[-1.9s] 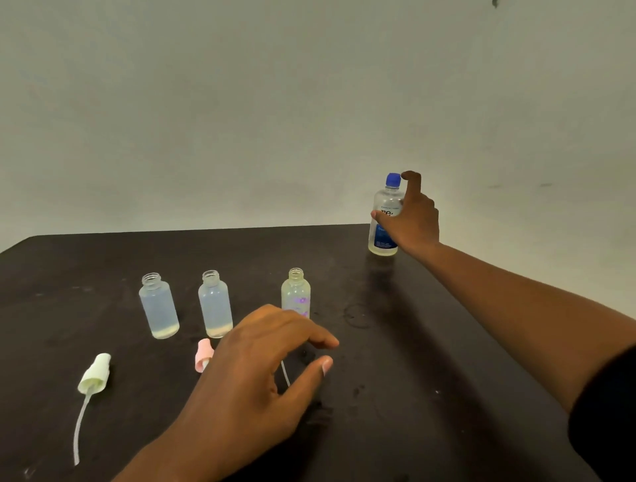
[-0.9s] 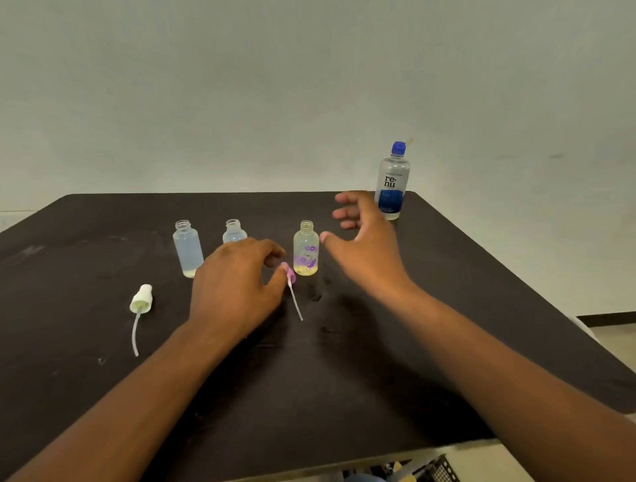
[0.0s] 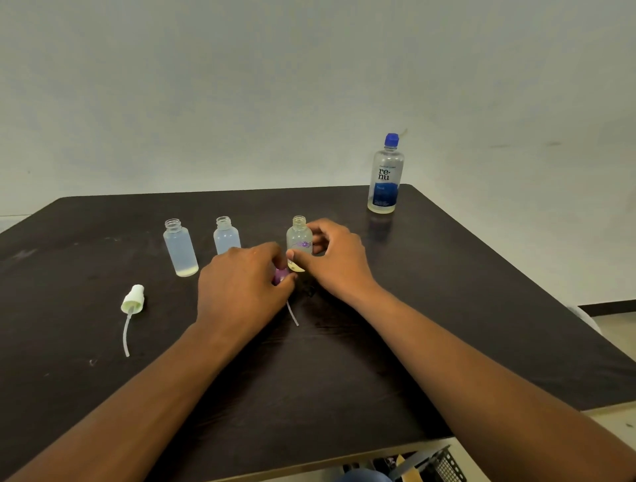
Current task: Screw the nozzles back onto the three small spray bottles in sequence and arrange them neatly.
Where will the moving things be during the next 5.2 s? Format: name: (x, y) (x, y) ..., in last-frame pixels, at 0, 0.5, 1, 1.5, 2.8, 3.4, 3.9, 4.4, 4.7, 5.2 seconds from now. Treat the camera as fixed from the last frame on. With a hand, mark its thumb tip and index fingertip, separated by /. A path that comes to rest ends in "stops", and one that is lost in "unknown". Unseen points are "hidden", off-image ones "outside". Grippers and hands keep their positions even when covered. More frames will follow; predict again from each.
small bottle with purple print: (299, 244) (302, 237) (280, 258) stops
purple spray nozzle: (280, 275) (251, 198) (207, 180) (241, 194) (267, 214) (266, 215) (268, 215) (263, 220) (270, 213) (265, 216)
left hand: (293, 267)/(280, 266) (253, 207)/(252, 180) (208, 188)/(198, 169) (238, 202)/(235, 179) (271, 218)/(270, 202) (276, 214)/(267, 202) (271, 221)/(267, 203) (275, 226)/(271, 203) (281, 223)/(267, 223) (272, 224)/(269, 220)
right hand: (286, 251)/(300, 231) (289, 244)/(303, 227) (271, 268)/(276, 240) stops

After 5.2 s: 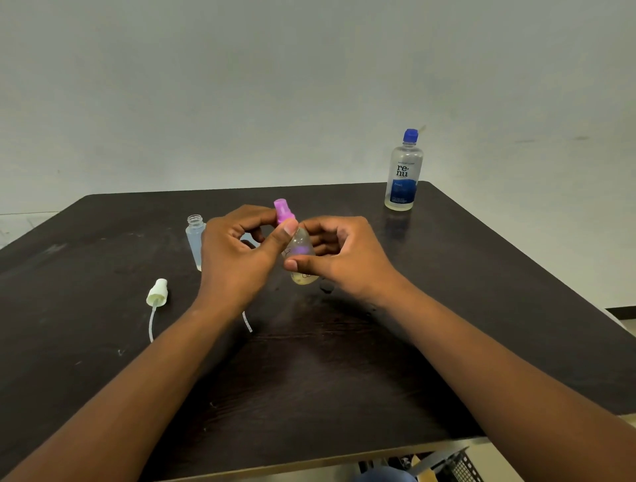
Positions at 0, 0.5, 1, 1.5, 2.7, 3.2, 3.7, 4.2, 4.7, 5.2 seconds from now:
small bottle with purple print: (300, 254) (305, 243) (328, 240) (317, 245) (317, 245) (317, 245) (317, 245) hidden hidden hidden
purple spray nozzle: (284, 212) (295, 206) (332, 209) (323, 201) stops
small clear bottle: hidden hidden (250, 242) (250, 242) (250, 242) (249, 240) (270, 243) stops
pink spray nozzle: hidden hidden (243, 288) (243, 288) (291, 188) (299, 177) (317, 166) (279, 198) (270, 207) (274, 207)
left hand: (291, 220)/(288, 216) (296, 214)/(292, 204) (232, 212)/(252, 194) (213, 206)/(234, 191) (244, 221)/(228, 202) (261, 233)/(250, 229) (282, 237)/(267, 225) (286, 234)/(272, 219) (276, 232)/(276, 216) (278, 239)/(274, 219)
right hand: (290, 263)/(295, 235) (295, 252)/(302, 223) (318, 243)/(333, 226) (329, 211)/(351, 211) (291, 185)/(293, 171) (294, 177)/(305, 173) (311, 168)/(322, 163) (280, 205)/(285, 181) (262, 206)/(272, 204) (265, 218)/(273, 171)

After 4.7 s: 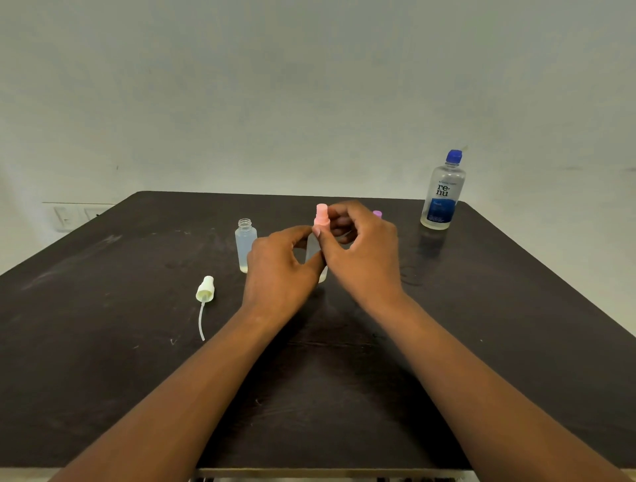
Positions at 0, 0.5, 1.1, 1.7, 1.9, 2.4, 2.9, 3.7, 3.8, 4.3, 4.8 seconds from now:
left hand: (323, 242)/(324, 227) (324, 248)/(321, 229) (323, 245)/(325, 229) (321, 247)/(321, 229) (320, 245)/(322, 230) (322, 243)/(323, 225) (322, 244)/(323, 226) (321, 246)/(325, 236) (323, 245)/(326, 235) (334, 250)/(330, 229) (317, 245)/(324, 234)
right hand: (314, 216)/(322, 215) (315, 228)/(327, 184) (318, 226)/(320, 205) (318, 224)/(323, 207) (317, 225)/(320, 206) (323, 221)/(323, 207) (321, 221)/(325, 210) (320, 221)/(324, 211) (321, 223)/(325, 213) (323, 224)/(327, 220) (317, 224)/(321, 208)

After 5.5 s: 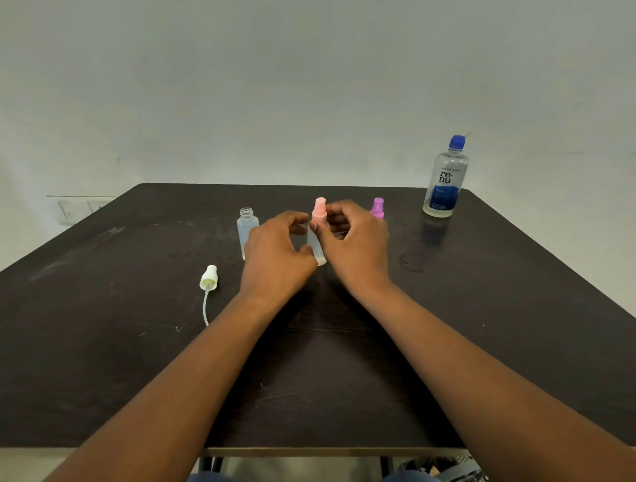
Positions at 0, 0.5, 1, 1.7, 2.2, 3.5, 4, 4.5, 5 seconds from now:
small clear bottle: (246, 233) (246, 233) (246, 233) (246, 233) hidden (272, 240) (293, 249) (298, 252) (299, 255)
white spray nozzle: (209, 278) (209, 278) (231, 265) (268, 245) (325, 210) (351, 182) (336, 188) (309, 216) (305, 220)
left hand: (306, 245)/(308, 214) (287, 221)/(290, 213) (239, 261)/(224, 249) (271, 248)/(261, 215) (306, 238)/(296, 189) (285, 232)/(269, 227) (307, 243)/(290, 227) (313, 244)/(300, 228) (313, 243)/(304, 232)
right hand: (315, 207)/(321, 216) (316, 221)/(325, 216) (323, 204)/(331, 204) (296, 221)/(307, 210) (311, 215)/(329, 207) (342, 186)/(375, 170) (329, 195)/(355, 178) (308, 221)/(322, 199) (306, 228)/(313, 204)

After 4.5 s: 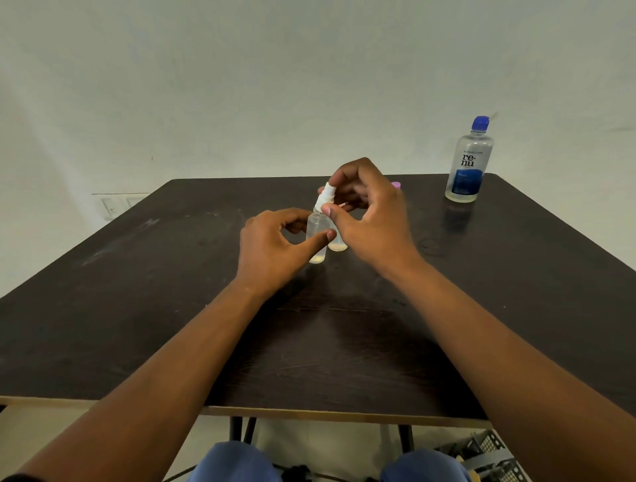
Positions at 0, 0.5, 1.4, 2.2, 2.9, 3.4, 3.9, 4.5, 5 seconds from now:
left hand: (331, 228)/(318, 213) (330, 226)/(322, 217) (334, 227)/(325, 224) (330, 230)/(322, 222) (330, 231)/(319, 219) (332, 229)/(320, 218) (325, 219)/(326, 211) (331, 224)/(319, 227) (323, 220)/(323, 222)
right hand: (325, 205)/(338, 183) (323, 212)/(329, 188) (322, 210)/(334, 197) (318, 215)/(336, 194) (309, 210)/(331, 192) (314, 209)/(335, 190) (321, 206)/(317, 176) (316, 205)/(329, 177) (322, 206)/(316, 186)

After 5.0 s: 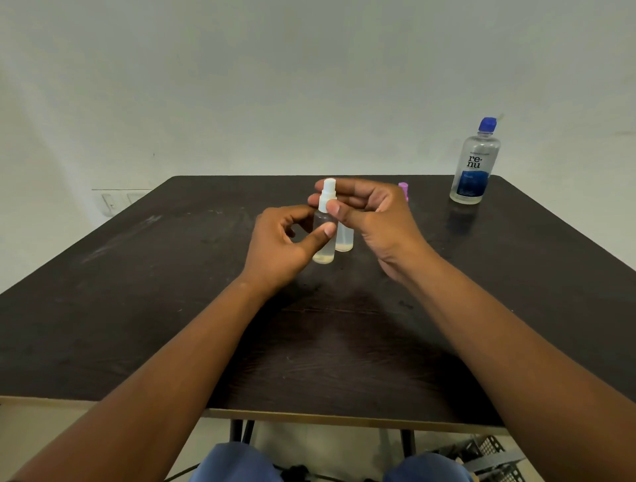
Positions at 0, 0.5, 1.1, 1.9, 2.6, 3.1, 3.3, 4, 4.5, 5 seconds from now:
small clear bottle: (345, 233) (345, 233) (345, 233) (345, 233) (336, 229) (336, 229) (336, 228) (276, 176) (276, 168) (276, 167)
pink spray nozzle: (344, 189) (344, 189) (344, 189) (344, 189) (335, 195) (338, 196) (336, 196) (275, 155) (276, 149) (275, 148)
small clear bottle: (324, 237) (328, 237) (327, 233) (294, 230) (297, 233) (298, 233) (298, 231) (241, 180) (231, 175) (233, 173)
white spray nozzle: (327, 195) (333, 194) (333, 197) (292, 196) (295, 202) (296, 202) (297, 202) (238, 157) (227, 155) (230, 152)
left hand: (330, 219)/(329, 222) (334, 223)/(333, 217) (339, 230)/(332, 212) (303, 217)/(296, 208) (324, 225)/(293, 212) (309, 234)/(296, 219) (310, 234)/(298, 218) (250, 180)/(240, 174) (237, 176)/(226, 169) (240, 181)/(214, 170)
right hand: (329, 205)/(323, 185) (327, 206)/(325, 188) (326, 211)/(331, 190) (342, 209)/(357, 178) (323, 226)/(345, 208) (324, 231)/(344, 216) (324, 230)/(343, 215) (269, 180)/(282, 172) (271, 171)/(284, 162) (270, 172)/(286, 162)

